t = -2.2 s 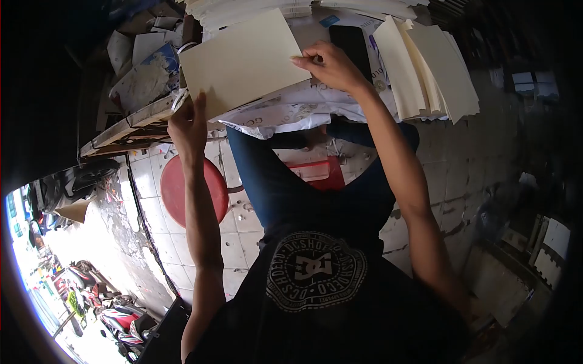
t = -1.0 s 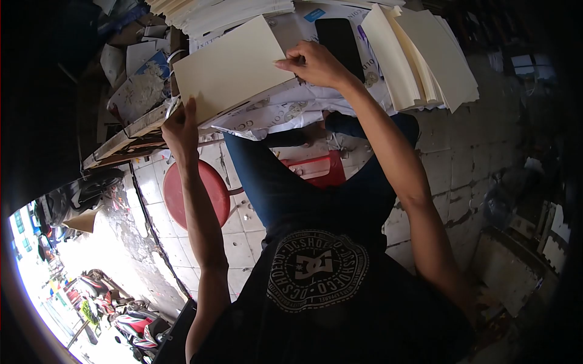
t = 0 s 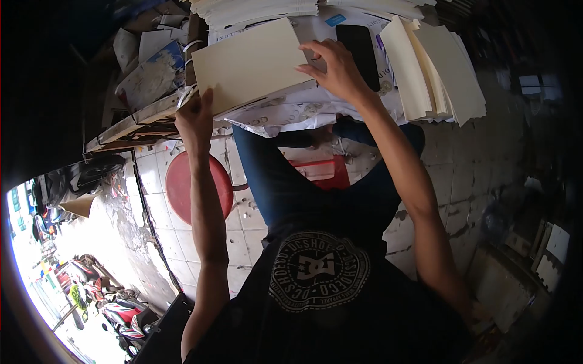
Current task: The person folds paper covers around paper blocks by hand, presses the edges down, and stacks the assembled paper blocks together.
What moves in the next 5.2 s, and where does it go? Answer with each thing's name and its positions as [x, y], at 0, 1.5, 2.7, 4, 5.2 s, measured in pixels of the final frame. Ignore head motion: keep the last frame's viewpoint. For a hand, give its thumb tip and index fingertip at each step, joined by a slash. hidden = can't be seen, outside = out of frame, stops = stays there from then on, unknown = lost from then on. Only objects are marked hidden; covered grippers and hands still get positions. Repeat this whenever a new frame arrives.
cream paper block with small print: hidden [246, 105] hidden [261, 66] [255, 69]
cream paper cover sheet: [454, 71] [454, 71] [454, 71] [449, 71] [315, 188]
left hand: [210, 90]/[205, 110] [213, 117]/[206, 116] [212, 112]/[212, 118] [221, 88]/[219, 88] [355, 173]/[356, 154]
right hand: [300, 68]/[305, 61] [301, 84]/[298, 64] [230, 132]/[227, 98] [479, 100]/[486, 106] [357, 165]/[355, 158]

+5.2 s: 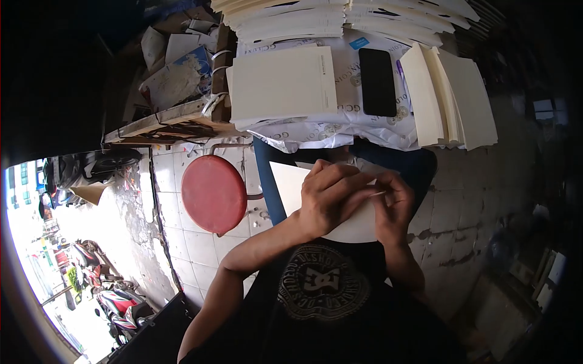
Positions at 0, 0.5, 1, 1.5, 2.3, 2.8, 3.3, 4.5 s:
cream paper block with small print: [283, 84] [283, 84] [283, 84] [234, 98] [232, 98] [232, 98] stops
cream paper cover sheet: [328, 205] [416, 66] [289, 79] [287, 81] stops
left hand: [366, 193]/[368, 177] [172, 88]/[157, 86] [234, 131]/[227, 125] [241, 134]/[235, 127] [237, 129]/[236, 124] [242, 123]/[240, 130] [241, 123]/[240, 129] [243, 118]/[222, 108]
right hand: [369, 187]/[367, 180] [482, 155]/[491, 124] [336, 90]/[340, 86] [334, 89]/[336, 87] [328, 92]/[333, 88] [328, 94]/[334, 95] [330, 92]/[340, 95] [332, 113]/[322, 99]

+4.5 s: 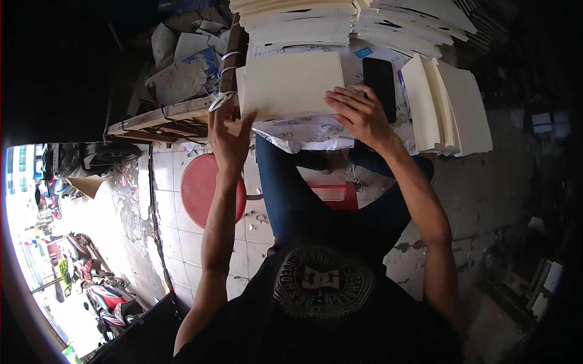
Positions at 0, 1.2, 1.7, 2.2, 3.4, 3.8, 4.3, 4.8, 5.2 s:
cream paper block with small print: [242, 90] [314, 219] hidden outside outside hidden hidden hidden hidden
cream paper cover sheet: [293, 85] [313, 216] hidden outside outside hidden hidden hidden hidden
cream paper cover sheet: [466, 106] [466, 106] [466, 106] [466, 106] [428, 140] [344, 207] [379, 153] [313, 71] [281, 84]
left hand: [252, 114]/[233, 104] [293, 233]/[297, 215] [285, 116]/[276, 83] [296, 120]/[295, 89] [480, 245]/[507, 217] [376, 197]/[382, 183] [260, 98]/[255, 93] [217, 115]/[249, 101] [246, 95]/[237, 108]
right hand: [335, 115]/[328, 101] [329, 234]/[329, 216] unknown

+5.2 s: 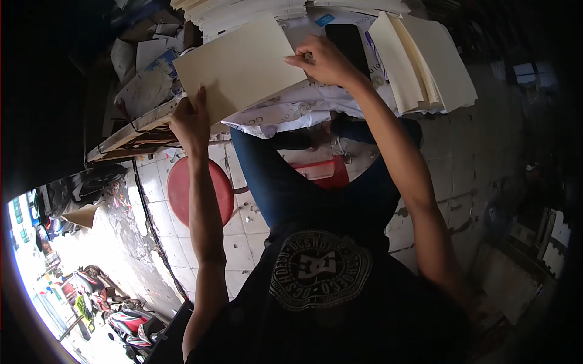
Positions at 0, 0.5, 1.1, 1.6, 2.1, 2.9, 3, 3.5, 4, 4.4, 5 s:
cream paper block with small print: hidden hidden hidden hidden hidden hidden hidden [246, 69] [260, 62] [255, 69] [255, 69]
cream paper cover sheet: [240, 69] [247, 69] [248, 69] [245, 71] [244, 71] [249, 69] [248, 70] [246, 57] hidden hidden hidden
cream paper cover sheet: [443, 60] [443, 60] [443, 60] [443, 60] [443, 60] [443, 60] [443, 60] [443, 60] [443, 60] [445, 66] [341, 172]
left hand: [204, 89]/[199, 105] [210, 83]/[202, 99] [211, 83]/[201, 103] [213, 84]/[203, 97] [216, 126]/[207, 121] [214, 116]/[214, 120] [213, 116]/[213, 120] [180, 126]/[189, 114] [223, 89]/[222, 87] [193, 100]/[180, 93] [366, 154]/[371, 130]
right hand: [285, 63]/[303, 61] [287, 68]/[307, 68] [288, 69]/[307, 68] [291, 86]/[291, 63] [289, 85]/[291, 62] [235, 130]/[230, 100] [254, 126]/[258, 87] [207, 96]/[203, 79] [467, 67]/[489, 74] [487, 91]/[485, 92] [396, 156]/[391, 147]

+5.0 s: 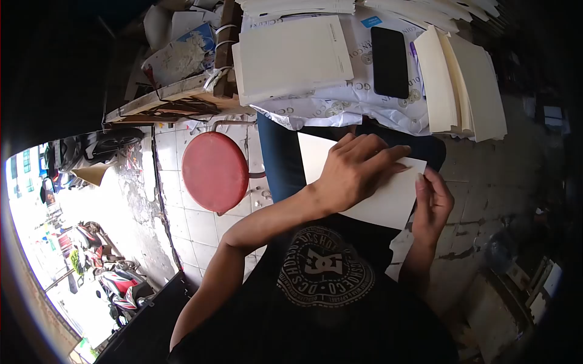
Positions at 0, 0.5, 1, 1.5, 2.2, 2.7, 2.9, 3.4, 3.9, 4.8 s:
cream paper block with small print: [293, 57] [293, 57] [293, 57] [293, 57] [239, 71] [238, 68] stops
cream paper cover sheet: [364, 182] [338, 179] [447, 136] [300, 36] [295, 49] [292, 49] [292, 49] [291, 50] [292, 50] [296, 52]
left hand: [393, 170]/[404, 149] [389, 180]/[392, 166] [169, 57]/[156, 62] [232, 69]/[229, 72] [248, 101]/[241, 95] [243, 95]/[241, 89] [243, 96]/[241, 90] [241, 95]/[243, 90] [241, 98]/[242, 91] [251, 85]/[239, 93]
right hand: [422, 178]/[418, 168] [391, 172]/[390, 166] [512, 217]/[514, 197] [361, 48]/[361, 49] [340, 52]/[342, 52] [335, 51]/[339, 51] [334, 50]/[339, 51] [334, 50]/[345, 54] [334, 49]/[344, 53] [279, 100]/[290, 61]

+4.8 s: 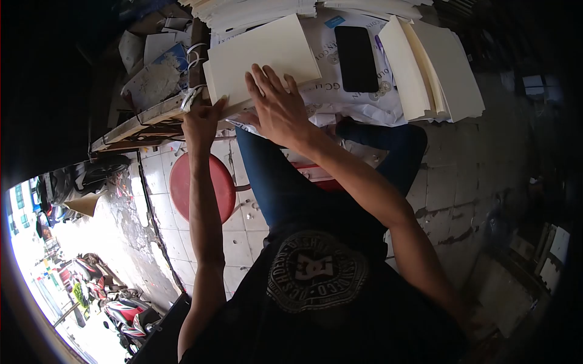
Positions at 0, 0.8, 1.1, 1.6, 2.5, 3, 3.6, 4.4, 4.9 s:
cream paper block with small print: [210, 82] [206, 83] [249, 76] [251, 134] [204, 175] [183, 182] stops
cream paper cover sheet: [262, 62] [256, 60] [247, 70] [250, 125] [204, 173] [183, 180] stops
cream paper cover sheet: [452, 69] [452, 69] [452, 69] [452, 69] [461, 72] [341, 187] [308, 173] [296, 58] [254, 68]
left hand: [223, 100]/[214, 109] [211, 105]/[207, 104] [193, 119]/[189, 119] [224, 146]/[231, 119] [197, 164]/[184, 153] [392, 174]/[403, 144] [348, 166]/[347, 152] [193, 104]/[222, 89] [215, 102]/[212, 110]
right hand: [251, 111]/[256, 72] [271, 95]/[266, 68] [299, 84]/[285, 68] [278, 164]/[267, 136] [500, 104]/[500, 104] [416, 166]/[411, 158] [368, 165]/[370, 162] [362, 72]/[375, 26] [297, 68]/[313, 67]

